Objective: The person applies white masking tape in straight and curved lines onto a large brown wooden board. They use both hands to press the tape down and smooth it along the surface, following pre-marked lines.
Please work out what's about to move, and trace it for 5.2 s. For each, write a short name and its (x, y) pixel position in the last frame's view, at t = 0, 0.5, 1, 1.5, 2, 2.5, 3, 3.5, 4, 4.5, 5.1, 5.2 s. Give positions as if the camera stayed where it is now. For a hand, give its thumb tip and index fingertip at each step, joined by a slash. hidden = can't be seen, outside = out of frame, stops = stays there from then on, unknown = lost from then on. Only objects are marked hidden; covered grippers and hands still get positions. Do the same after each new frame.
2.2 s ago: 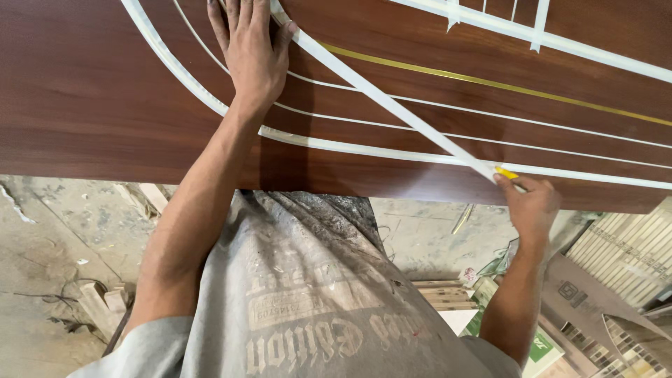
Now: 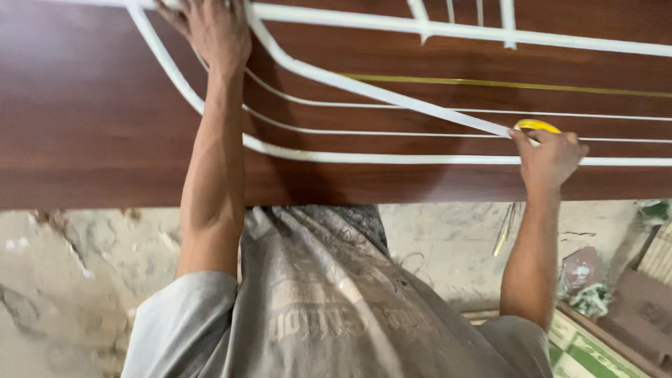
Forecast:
white masking tape roll with yellow core: (537, 131) (530, 122) (541, 121) (606, 108) (602, 91) (598, 82) (617, 88) (596, 83) hidden hidden hidden hidden
right hand: (512, 134)/(527, 138) (509, 118)/(530, 121) (529, 127)/(552, 129) (594, 122)/(614, 117) (579, 93)/(612, 94) (573, 81)/(602, 87) (581, 93)/(616, 94) (567, 83)/(601, 93) (552, 79)/(587, 94) (543, 76)/(574, 93) (549, 82)/(578, 98) (550, 82)/(580, 98)

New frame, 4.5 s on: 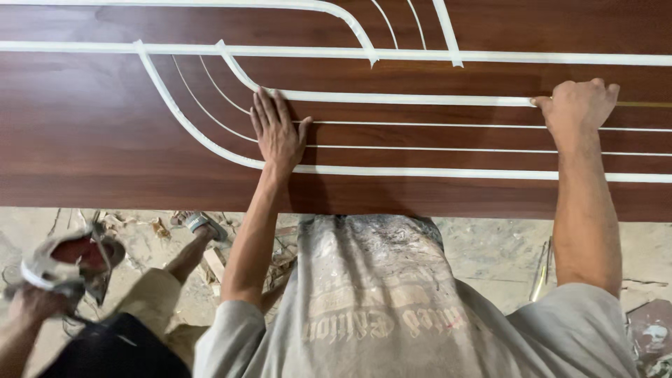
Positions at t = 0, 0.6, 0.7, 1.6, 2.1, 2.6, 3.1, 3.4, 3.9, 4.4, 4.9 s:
white masking tape roll with yellow core: hidden hidden hidden hidden (519, 123) outside outside outside outside outside outside
left hand: (312, 114)/(272, 87) (298, 102)/(256, 82) (293, 99)/(250, 80) (382, 143)/(361, 104) (343, 138)/(327, 107) (349, 139)/(335, 108) (374, 125)/(347, 95) (426, 125)/(386, 94) (416, 116)/(371, 96) (407, 112)/(361, 96) (401, 117)/(353, 104)
right hand: (527, 100)/(564, 114) (535, 104)/(569, 119) (537, 105)/(571, 119) (516, 111)/(546, 116) (511, 128)/(526, 124) outside outside (671, 107)/outside outside outside outside

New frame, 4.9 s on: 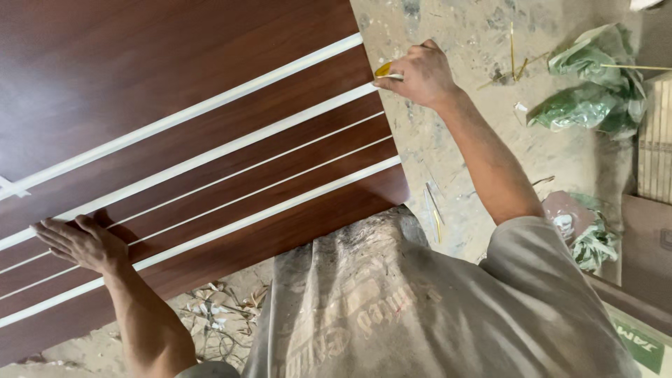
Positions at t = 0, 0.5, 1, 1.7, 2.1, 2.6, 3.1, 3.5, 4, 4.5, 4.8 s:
white masking tape roll with yellow core: (388, 72) (391, 52) (386, 49) (354, 65) (356, 55) outside outside outside outside hidden hidden
left hand: (73, 210)/(30, 214) (167, 140)/(110, 133) (388, 96)/(353, 52) (342, 60)/(325, 38) (338, 75)/(317, 54) (357, 83)/(314, 79) (185, 127)/(193, 172) outside/(203, 4) outside/(131, 6) outside outside
right hand: (377, 86)/(390, 74) (383, 56)/(386, 45) (377, 41)/(374, 26) (334, 68)/(323, 69) (352, 76)/(341, 72) outside outside outside outside outside outside

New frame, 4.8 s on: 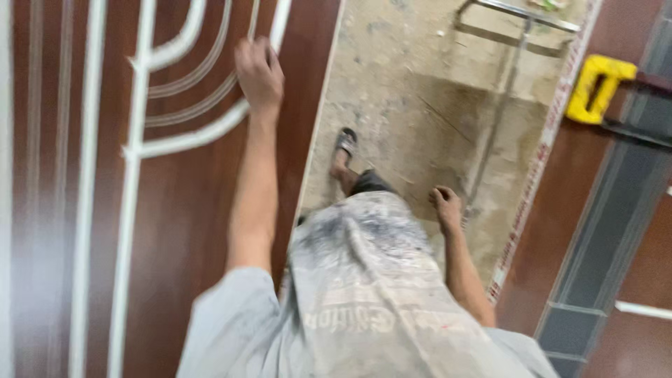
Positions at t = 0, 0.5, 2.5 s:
left hand: (274, 40)/(269, 37) outside unknown
right hand: (433, 183)/(431, 182) (467, 73)/(463, 77) outside

